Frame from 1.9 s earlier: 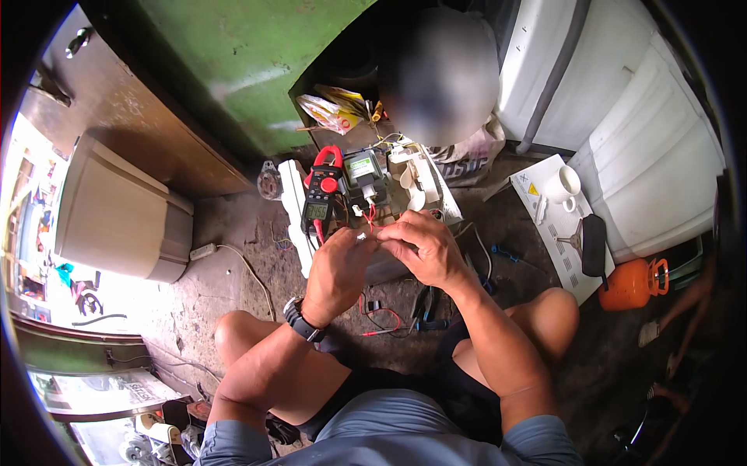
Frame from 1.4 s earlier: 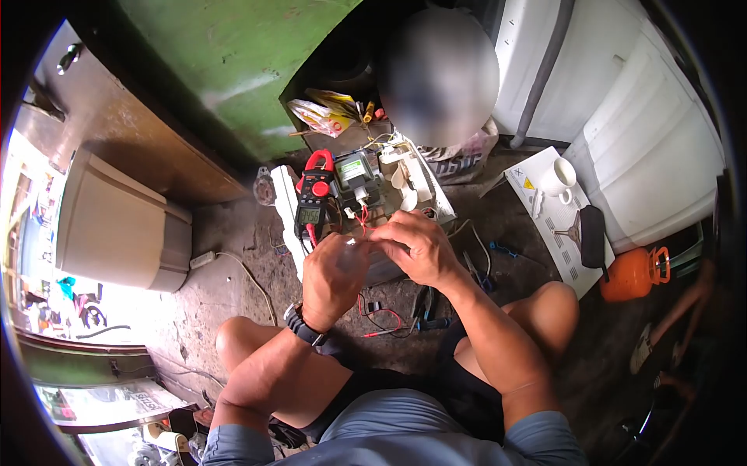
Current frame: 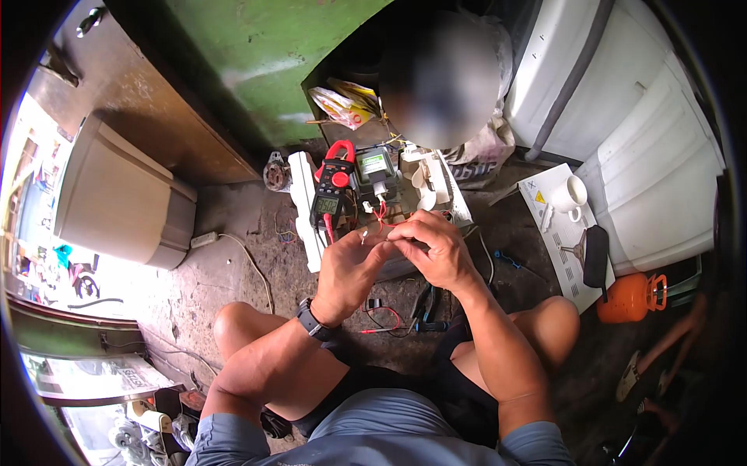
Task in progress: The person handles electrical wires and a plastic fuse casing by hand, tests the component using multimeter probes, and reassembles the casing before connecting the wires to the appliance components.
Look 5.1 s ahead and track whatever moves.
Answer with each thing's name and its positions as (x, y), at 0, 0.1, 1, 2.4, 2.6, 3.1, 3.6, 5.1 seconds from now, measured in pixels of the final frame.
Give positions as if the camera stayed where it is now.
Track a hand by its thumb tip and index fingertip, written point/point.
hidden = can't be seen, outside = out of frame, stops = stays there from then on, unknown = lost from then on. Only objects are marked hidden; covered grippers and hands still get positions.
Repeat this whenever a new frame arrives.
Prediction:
left hand: (388, 243)/(382, 243) (390, 243)/(385, 245) (372, 248)/(377, 240) (375, 251)/(375, 247) stops

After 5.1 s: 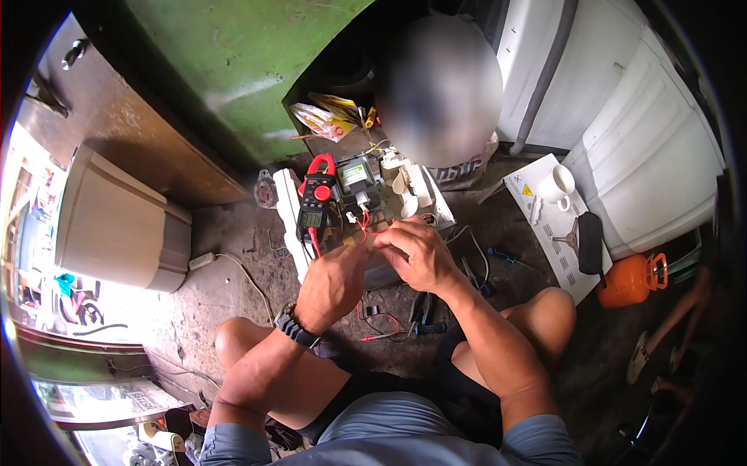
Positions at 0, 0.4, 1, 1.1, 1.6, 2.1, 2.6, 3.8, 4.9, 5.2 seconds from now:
red wire with fuse end: hidden hidden hidden hidden hidden hidden hidden (343, 250) (358, 243) (356, 245)
red appliance wire: hidden hidden hidden hidden (371, 234) (372, 234) (374, 234) (377, 233) (386, 229) (387, 229)
left hand: (362, 259)/(363, 249) (360, 258)/(359, 251) (362, 258)/(368, 257) (360, 257)/(369, 255) (359, 255)/(368, 258) (360, 254)/(369, 255) (361, 258)/(360, 249) (374, 272)/(370, 255) (372, 266)/(368, 251) (368, 265)/(366, 253)

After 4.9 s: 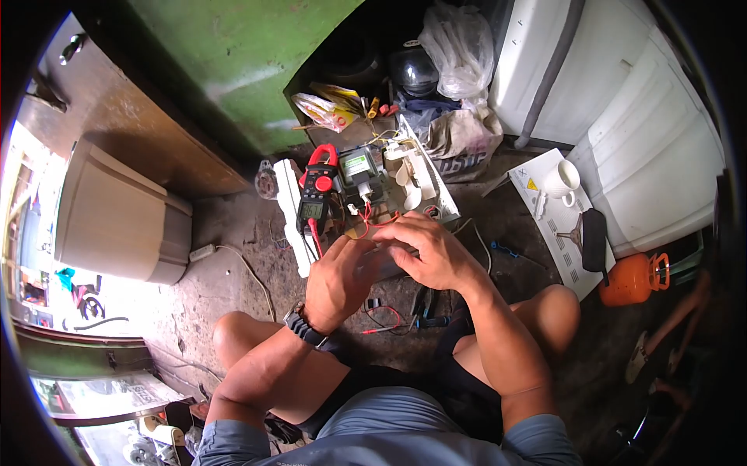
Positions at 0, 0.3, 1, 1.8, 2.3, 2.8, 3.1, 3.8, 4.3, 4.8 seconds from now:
blue-handled scissors: hidden hidden hidden (446, 281) (476, 278) (481, 283) (487, 288) (415, 295) (492, 283) hidden
red wire with fuse end: (360, 235) (358, 238) hidden hidden hidden (348, 245) (348, 245) (348, 245) (364, 230) (371, 219)
left hand: (374, 259)/(370, 244) (370, 258)/(368, 246) (371, 261)/(371, 245) (372, 254)/(375, 244) (363, 266)/(362, 246) (372, 263)/(378, 258) (375, 267)/(380, 259) (378, 271)/(383, 265) (374, 255)/(373, 239) (374, 240)/(369, 226)
right hand: (392, 251)/(378, 236) (391, 250)/(379, 237) (391, 247)/(384, 238) (450, 233)/(460, 225) (474, 290)/(481, 280) (481, 291)/(488, 272) (467, 315)/(492, 279) (419, 314)/(420, 283) (482, 273)/(488, 279) (481, 299)/(495, 285)

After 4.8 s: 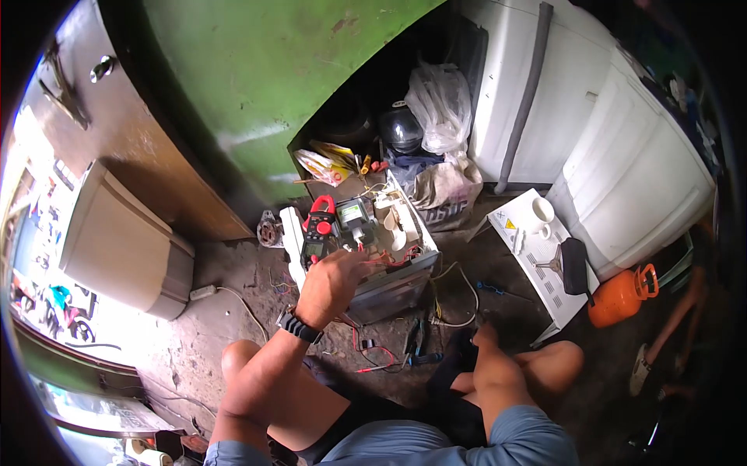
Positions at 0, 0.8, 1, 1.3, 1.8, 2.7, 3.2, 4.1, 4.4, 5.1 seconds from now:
red and grey multimeter probe: (371, 369) (371, 369) (371, 369) (371, 369) (371, 369) (369, 372) (373, 366) (340, 322) (342, 293) (381, 288)
black and grey multimeter probe: (405, 361) (405, 361) (405, 361) (405, 361) (405, 361) hidden hidden (398, 359) (370, 373) (363, 302)
red wire with fuse end: (363, 256) (360, 248) (357, 249) (352, 247) (321, 253) stops
left hand: (365, 270)/(362, 260) (352, 253)/(359, 239) (346, 248)/(356, 241) (342, 244)/(352, 231) (332, 342)/(331, 339) (344, 377)/(337, 375) (354, 381)/(350, 377) (374, 391)/(376, 345) (362, 384)/(366, 346) (369, 309)/(364, 303)
right hand: (471, 336)/(484, 322) (473, 341)/(477, 336) (473, 344)/(476, 340) (458, 322)/(468, 316) (403, 354)/(406, 344) (382, 368)/(383, 364) (384, 370)/(384, 363) (372, 333)/(373, 335) (367, 333)/(360, 328) (411, 298)/(400, 312)

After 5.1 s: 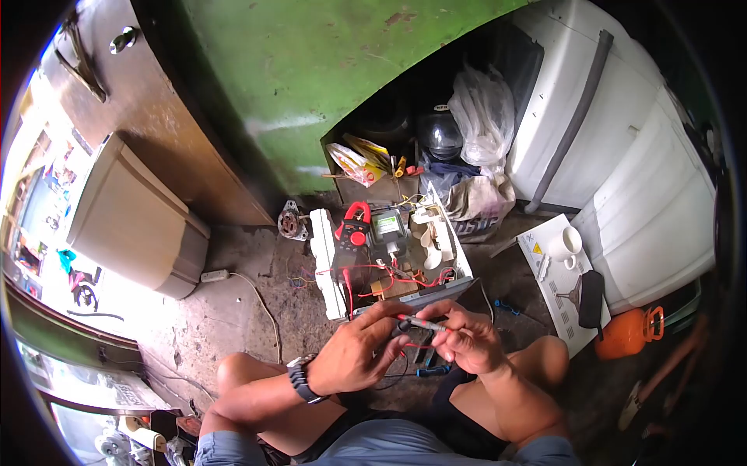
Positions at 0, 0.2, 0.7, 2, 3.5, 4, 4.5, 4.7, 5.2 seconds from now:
red and grey multimeter probe: (421, 323) (419, 323) (456, 276) (434, 286) stops
black and grey multimeter probe: (398, 330) (400, 323) (377, 274) (389, 302) stops
left hand: (406, 341)/(400, 333) (410, 335)/(408, 330) (376, 297)/(376, 266) (387, 308)/(395, 283) stops
right hand: (450, 335)/(435, 346) (454, 313)/(432, 316) (452, 288)/(452, 278) (426, 298)/(434, 290) stops

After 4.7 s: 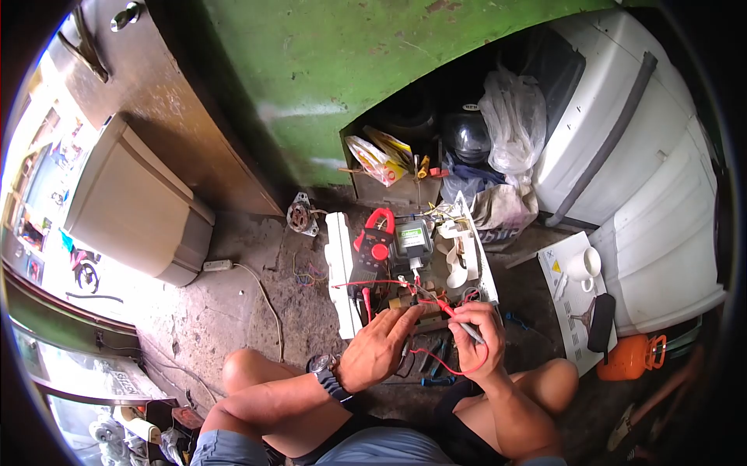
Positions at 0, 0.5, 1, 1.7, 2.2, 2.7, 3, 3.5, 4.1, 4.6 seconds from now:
red and grey multimeter probe: (461, 323) (461, 322) (466, 322) (417, 399) (420, 391) (424, 382) stops
black and grey multimeter probe: (411, 323) (411, 321) (414, 321) (387, 377) (389, 371) stops
white plastic fuse casing: (560, 287) (560, 287) (560, 287) (560, 287) (560, 287) (559, 289) (557, 287) (509, 306) (434, 313) (433, 302)
left hand: (410, 333)/(420, 303) (410, 334)/(419, 304) (410, 336)/(420, 307) (377, 394)/(384, 388) (408, 408)/(415, 401) (381, 340)/(390, 335) (378, 343)/(390, 334) (405, 348)/(417, 334) (410, 315)/(413, 299) (405, 309)/(404, 286)
right hand: (451, 323)/(459, 318) (451, 324)/(459, 319) (455, 324)/(464, 319) (418, 395)/(412, 391) (432, 405)/(423, 392) (559, 283)/(569, 280) (551, 286)/(563, 283) (518, 329)/(517, 308) (450, 322)/(446, 304) (451, 306)/(448, 295)

